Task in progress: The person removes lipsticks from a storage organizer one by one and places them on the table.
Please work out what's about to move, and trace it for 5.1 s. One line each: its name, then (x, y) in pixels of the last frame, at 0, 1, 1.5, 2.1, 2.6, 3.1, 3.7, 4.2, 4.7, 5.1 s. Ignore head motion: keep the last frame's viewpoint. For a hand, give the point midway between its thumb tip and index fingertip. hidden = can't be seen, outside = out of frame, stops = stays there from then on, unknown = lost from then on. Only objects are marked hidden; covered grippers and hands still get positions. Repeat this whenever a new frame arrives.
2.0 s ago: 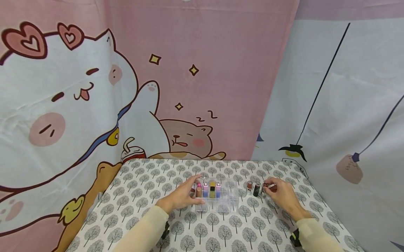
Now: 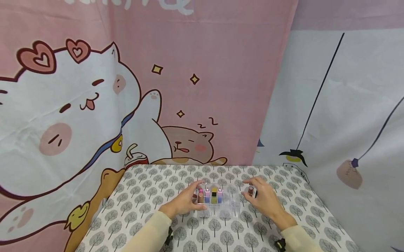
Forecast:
rose-gold lipstick tube: (201, 198) (201, 198) (201, 198) (201, 198) (201, 198) (201, 198) (202, 198) (201, 196) (207, 192) (215, 191)
right hand: (248, 188) (216, 191) (208, 195) (204, 197) (204, 198) (204, 198) (205, 198) (206, 194) (213, 188) (221, 186)

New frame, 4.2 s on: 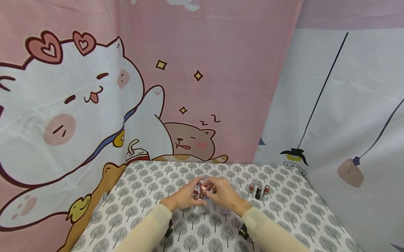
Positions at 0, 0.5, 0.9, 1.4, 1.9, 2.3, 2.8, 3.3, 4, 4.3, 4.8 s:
rose-gold lipstick tube: (203, 192) (209, 188) (217, 187) (229, 183) (239, 180) (247, 177) (256, 174) (266, 174) (275, 177) (276, 181) (275, 188)
right hand: (207, 190) (214, 185) (223, 182) (234, 179) (245, 175) (253, 172) (263, 169) (273, 169) (283, 172) (284, 177) (281, 184)

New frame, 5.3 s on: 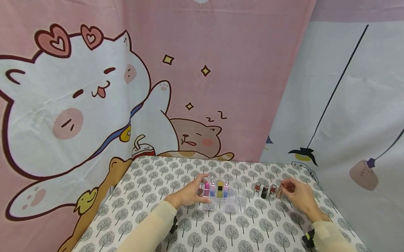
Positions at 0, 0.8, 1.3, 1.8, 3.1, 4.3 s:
right hand: (287, 188) (285, 188) (285, 188) (287, 186) (274, 178) (247, 182)

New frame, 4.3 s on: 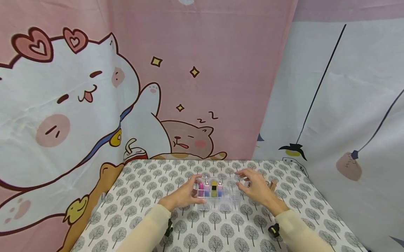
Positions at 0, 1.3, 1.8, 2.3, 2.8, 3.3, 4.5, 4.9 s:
right hand: (240, 179) (226, 186) stops

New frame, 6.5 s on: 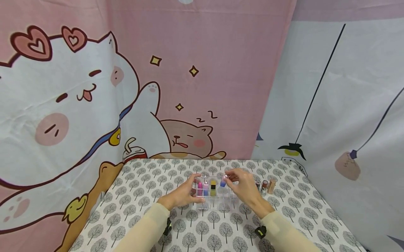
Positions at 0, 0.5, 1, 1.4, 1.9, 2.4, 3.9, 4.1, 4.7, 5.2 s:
pink and blue gradient lipstick: (224, 181) (230, 181) (239, 180) (245, 181) (247, 185) (250, 189) (251, 196) stops
right hand: (229, 178) (237, 177) (246, 176) (251, 177) (254, 181) (256, 185) (257, 191) (257, 191) (257, 188) (251, 184)

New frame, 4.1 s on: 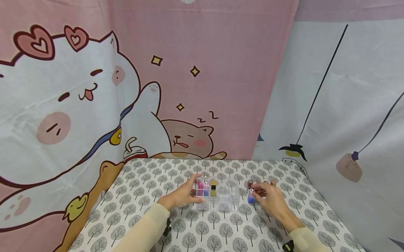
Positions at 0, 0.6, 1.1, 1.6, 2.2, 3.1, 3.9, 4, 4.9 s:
right hand: (257, 191) (258, 189) (252, 185) (243, 182) (230, 184) (221, 186) (216, 187) stops

